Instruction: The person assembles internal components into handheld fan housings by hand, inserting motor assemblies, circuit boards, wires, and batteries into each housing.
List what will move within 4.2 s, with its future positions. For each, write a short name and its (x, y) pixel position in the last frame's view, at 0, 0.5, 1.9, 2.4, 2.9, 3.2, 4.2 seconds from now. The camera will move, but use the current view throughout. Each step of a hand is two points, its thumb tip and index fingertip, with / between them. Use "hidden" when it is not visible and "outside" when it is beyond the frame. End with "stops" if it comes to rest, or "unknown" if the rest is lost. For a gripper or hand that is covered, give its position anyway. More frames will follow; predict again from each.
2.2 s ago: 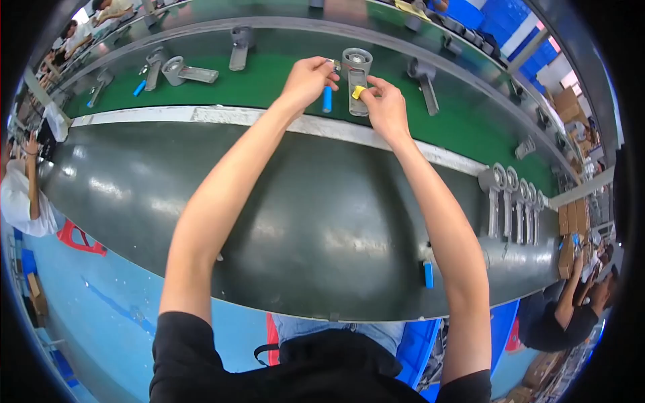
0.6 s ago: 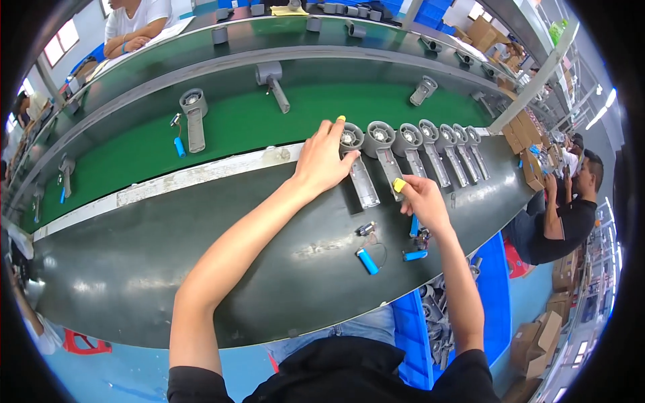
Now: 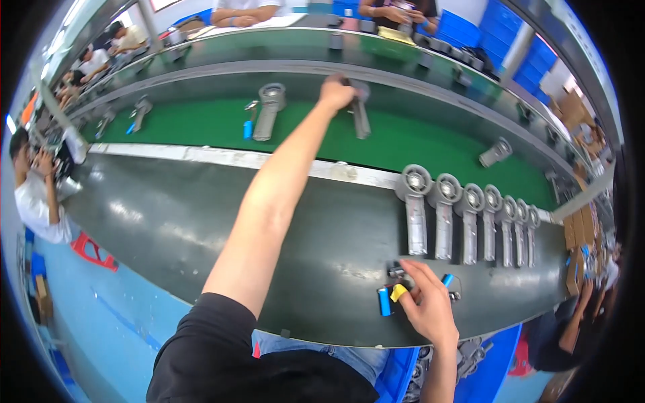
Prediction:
gray fan housing: (359, 106) (331, 238) (339, 235) stops
blue battery with circuit board: (386, 297) (405, 286) (313, 226) (320, 223) (315, 263) (313, 262) (318, 250)
left hand: (362, 93)/(353, 84) (351, 215)/(354, 191) (322, 235)/(325, 230) (314, 233)/(320, 217) (320, 240)/(327, 225) (319, 235)/(327, 219) (322, 238)/(333, 223)
right hand: (409, 293)/(403, 266) (425, 285)/(425, 267) (339, 244)/(334, 230) (342, 246)/(340, 234) (345, 245)/(345, 233) (347, 249)/(347, 234) (343, 245)/(348, 237)

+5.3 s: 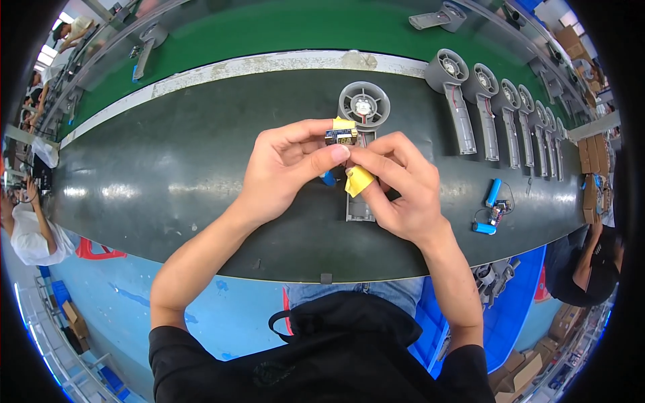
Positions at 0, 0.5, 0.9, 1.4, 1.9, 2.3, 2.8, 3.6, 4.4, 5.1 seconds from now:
blue battery with circuit board: (331, 171) (325, 177) (333, 183) (334, 185) (341, 187) (346, 183) (349, 186) (351, 190) stops
left hand: (334, 147)/(349, 124) (328, 139)/(339, 120) (334, 148)/(338, 124) (337, 151)/(337, 127) (344, 159)/(341, 143) (343, 158)/(340, 142) (344, 161)/(345, 146) (349, 164)/(348, 147) (346, 165)/(352, 151) (344, 165)/(355, 151)
right hand: (364, 169)/(352, 153) (380, 167)/(369, 149) (392, 172)/(378, 150) (370, 159)/(362, 147) (372, 159)/(369, 141) (372, 158)/(369, 140) (374, 161)/(373, 145) (372, 163)/(376, 148) stops

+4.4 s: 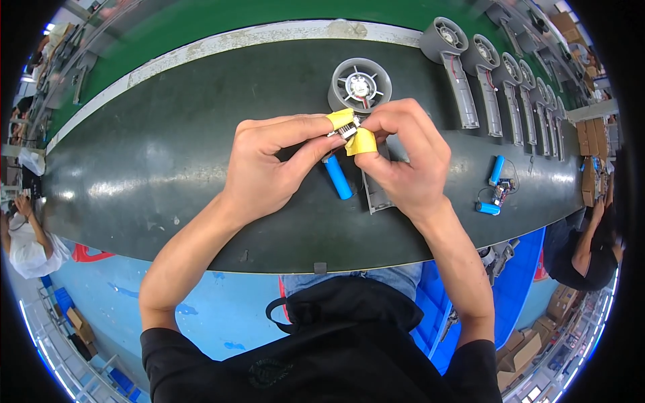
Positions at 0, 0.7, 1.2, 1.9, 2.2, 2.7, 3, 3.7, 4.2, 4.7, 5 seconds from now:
gray fan housing: (367, 130) (367, 130) (367, 130) (318, 20) outside outside stops
blue battery with circuit board: (338, 172) (337, 174) (338, 167) outside outside outside stops
gray fan housing: outside outside outside outside outside outside (314, 9) (387, 108) (390, 116) stops
blue battery with circuit board: (498, 173) (498, 173) (498, 173) (498, 173) (498, 173) (498, 173) (498, 173) (498, 173) (498, 173) (476, 193) (478, 184)
blue battery with circuit board: (490, 208) (490, 208) (490, 208) (490, 208) (490, 208) (490, 208) (490, 208) (494, 201) (492, 210) (486, 210) (476, 202)
left hand: (332, 142)/(339, 126) (329, 142)/(341, 126) (325, 131)/(337, 113) outside outside outside (267, 66)/(267, 9) (388, 165)/(372, 103) (454, 195)/(473, 168) (459, 206)/(464, 197) (469, 198)/(465, 189)
right hand: (360, 145)/(368, 126) (364, 142)/(370, 126) (377, 135)/(373, 118) (341, 35)/(330, 44) outside (471, 37)/(459, 25) (526, 181)/(522, 168) (509, 199)/(513, 181) (504, 212)/(509, 194) (499, 205)/(503, 188) (493, 200)/(494, 185)

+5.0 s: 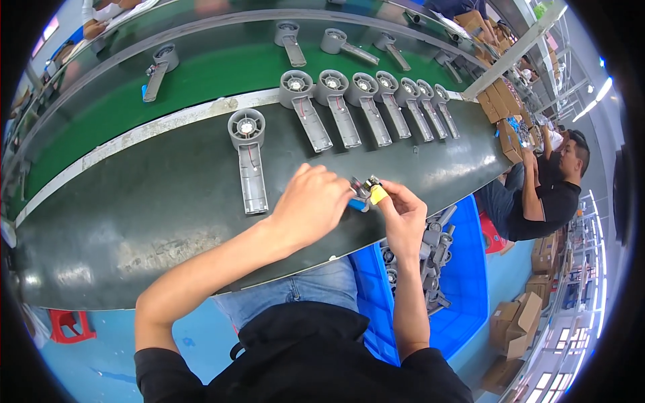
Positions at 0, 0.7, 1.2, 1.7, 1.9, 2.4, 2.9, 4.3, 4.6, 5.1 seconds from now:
blue battery with circuit board: (359, 188) (291, 204) (188, 189) (176, 188) (220, 173) (238, 166) (225, 167) (248, 198) stops
blue battery with circuit board: (359, 204) (311, 187) (312, 161) stops
left hand: (346, 201)/(342, 196) (287, 169)/(301, 149) (258, 180)/(243, 178) (229, 177)/(228, 166) (227, 177)/(226, 154) (236, 174)/(233, 152) (226, 164)/(232, 152) (231, 183)/(234, 159) (227, 182)/(236, 162) (229, 181)/(235, 165)
right hand: (378, 195)/(375, 183) (337, 172)/(327, 150) (279, 148)/(265, 135) (249, 174)/(243, 161) (256, 173)/(249, 161) (255, 168)/(251, 156) (253, 166)/(251, 156) (256, 168)/(252, 156) (257, 169)/(252, 157) (261, 170)/(257, 158)

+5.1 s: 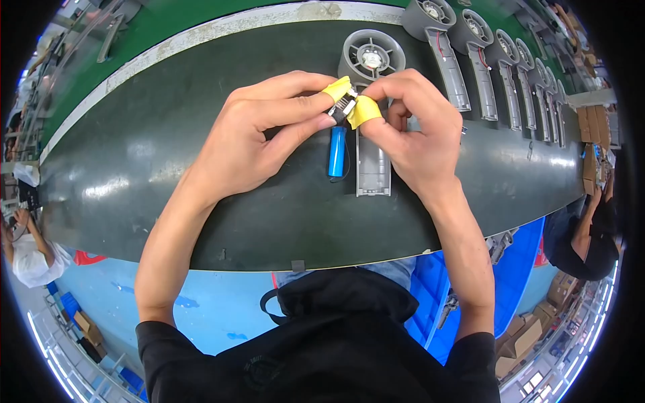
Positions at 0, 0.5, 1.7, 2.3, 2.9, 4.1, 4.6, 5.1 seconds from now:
gray fan housing: (373, 108) (373, 108) (373, 108) (353, 87) outside stops
blue battery with circuit board: (338, 146) (336, 147) (332, 151) (300, 129) outside stops
blue battery with circuit board: (462, 133) (462, 133) (462, 133) (462, 133) hidden (465, 148) (353, 73) (350, 80)
gray fan housing: outside outside outside outside outside (384, 103) stops
left hand: (322, 122)/(337, 100) (324, 119)/(340, 97) (315, 121)/(342, 99) (297, 57)/(320, 50) outside (375, 123)/(372, 94) (365, 87)/(371, 71) (376, 129)/(375, 121)
right hand: (371, 114)/(373, 97) (370, 112)/(371, 95) (367, 110)/(370, 96) (367, 121)/(375, 81) outside (471, 147)/(472, 131) (426, 140)/(418, 117) (411, 132)/(392, 108)

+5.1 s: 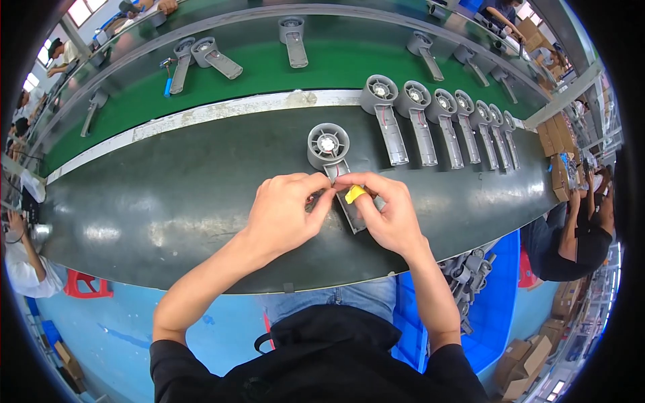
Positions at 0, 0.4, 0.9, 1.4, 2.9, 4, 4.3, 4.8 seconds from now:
blue battery with circuit board: (299, 164) (300, 166) (302, 168) (310, 170) (306, 186) (218, 69) stops
gray fan housing: (215, 57) (215, 57) (215, 57) (215, 57) (215, 57) (215, 57) (125, 75) (170, 36)
gray fan housing: (424, 54) (424, 54) (424, 54) (424, 54) (424, 54) (424, 54) (339, 31) (331, 28)
left hand: (331, 196)/(330, 189) (309, 181)/(312, 173) (305, 181)/(310, 164) (306, 189)/(313, 169) (300, 199)/(314, 181) (203, 48)/(195, 50) (155, 83)/(137, 87) (206, 64)/(179, 67)
right hand: (359, 194)/(342, 178) (332, 184)/(324, 169) (329, 184)/(327, 171) (331, 186)/(331, 169) (331, 195)/(328, 181) (298, 54)/(304, 52) (346, 49)/(365, 41) (338, 50)/(358, 48)

